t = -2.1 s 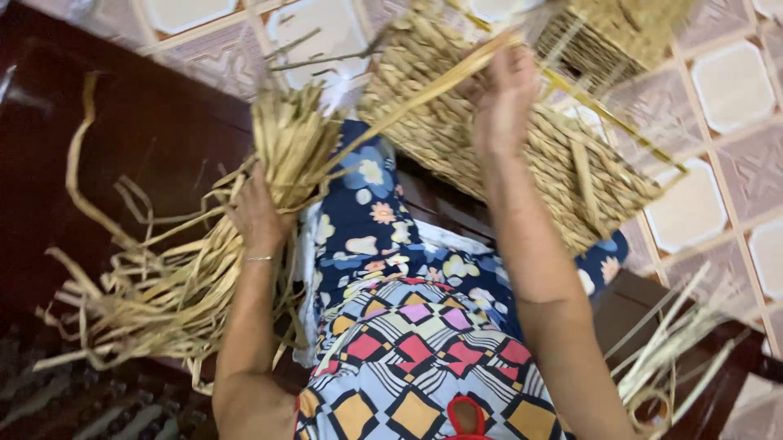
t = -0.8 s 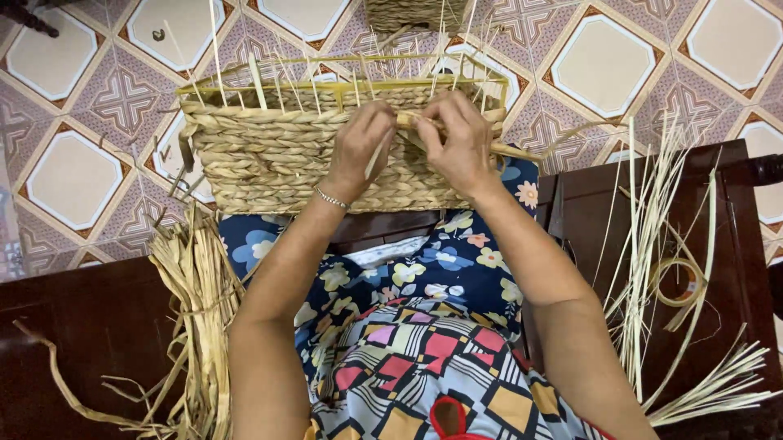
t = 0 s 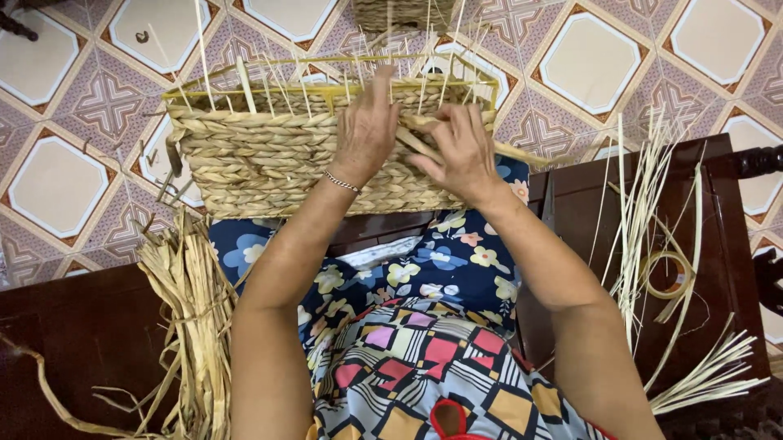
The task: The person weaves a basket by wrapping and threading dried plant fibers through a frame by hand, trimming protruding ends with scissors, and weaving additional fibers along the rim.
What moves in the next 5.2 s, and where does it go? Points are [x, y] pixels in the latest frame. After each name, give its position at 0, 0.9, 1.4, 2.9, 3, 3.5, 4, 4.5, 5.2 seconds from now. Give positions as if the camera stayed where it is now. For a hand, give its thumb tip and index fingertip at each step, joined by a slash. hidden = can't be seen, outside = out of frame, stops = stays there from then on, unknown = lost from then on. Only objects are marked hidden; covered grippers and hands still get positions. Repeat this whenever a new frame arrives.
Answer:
long dried fiber strand: [495, 147] [479, 104] [522, 117] [562, 92] [566, 100] [544, 140] [538, 134] [531, 168] [533, 93]
shorter dried fiber strand: [428, 152] [476, 169] [458, 152] hidden hidden [483, 149] [478, 141] [488, 126] [466, 143]
left hand: [389, 101]/[390, 72] [429, 130]/[411, 127] [404, 125]/[406, 122] [410, 123]/[428, 115] [414, 126]/[427, 123] [458, 143]/[432, 127] [424, 116]/[435, 101] [414, 108]/[419, 102] [425, 118]/[424, 113]
right hand: [415, 152]/[431, 133] [460, 99]/[468, 103] [431, 114]/[459, 108] [444, 104]/[470, 106] [445, 106]/[477, 105] [467, 106]/[470, 117] [512, 143]/[525, 139] [544, 149]/[544, 117] [497, 127]/[524, 109]

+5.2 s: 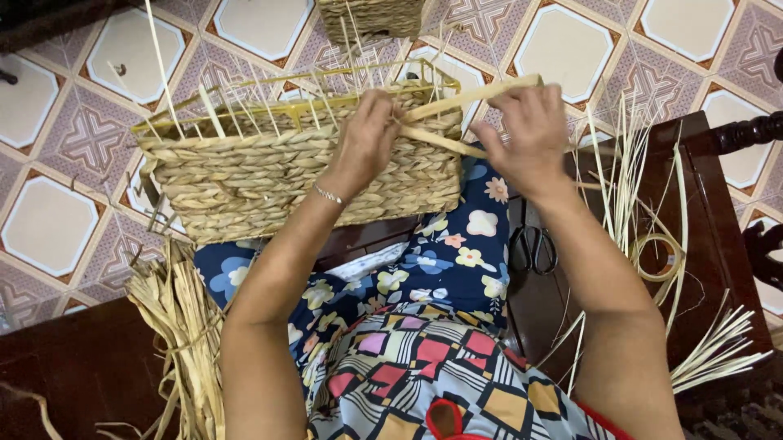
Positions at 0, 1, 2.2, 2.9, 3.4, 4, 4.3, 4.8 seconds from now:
long dried fiber strand: [502, 88] [487, 155] [511, 109] [512, 157] [531, 103] [533, 169] [523, 161] [571, 96]
shorter dried fiber strand: [447, 143] [438, 147] [454, 149] [456, 143] [473, 148] [461, 121] [466, 129] [488, 123]
left hand: [400, 123]/[399, 118] [400, 109]/[398, 79] [418, 131]/[417, 128] [423, 115]/[428, 108] [448, 146]/[444, 129] [438, 126]/[434, 125] [436, 114]/[436, 82] [446, 133]/[455, 117]
right hand: [471, 124]/[495, 104] [421, 152]/[442, 131] [433, 121]/[459, 110] [463, 158]/[472, 138] [471, 101]/[480, 100] [453, 122]/[472, 104] [457, 164]/[476, 128] [498, 88]/[515, 90]

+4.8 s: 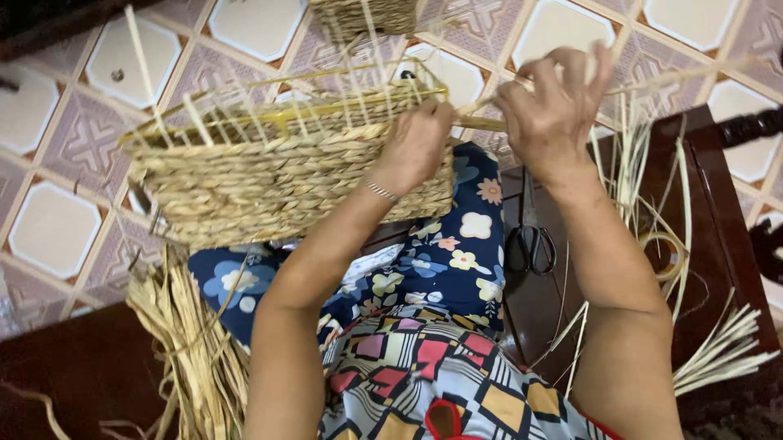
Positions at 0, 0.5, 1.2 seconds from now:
rectangular woven basket with yellow frame: [291, 163] [299, 176] [316, 167]
long dried fiber strand: [563, 93] [457, 33] [445, 74]
left hand: [439, 134]/[447, 117] [435, 117]/[433, 96] [447, 120]/[443, 125]
right hand: [488, 88]/[505, 90] [457, 103]/[450, 95] [475, 91]/[491, 86]

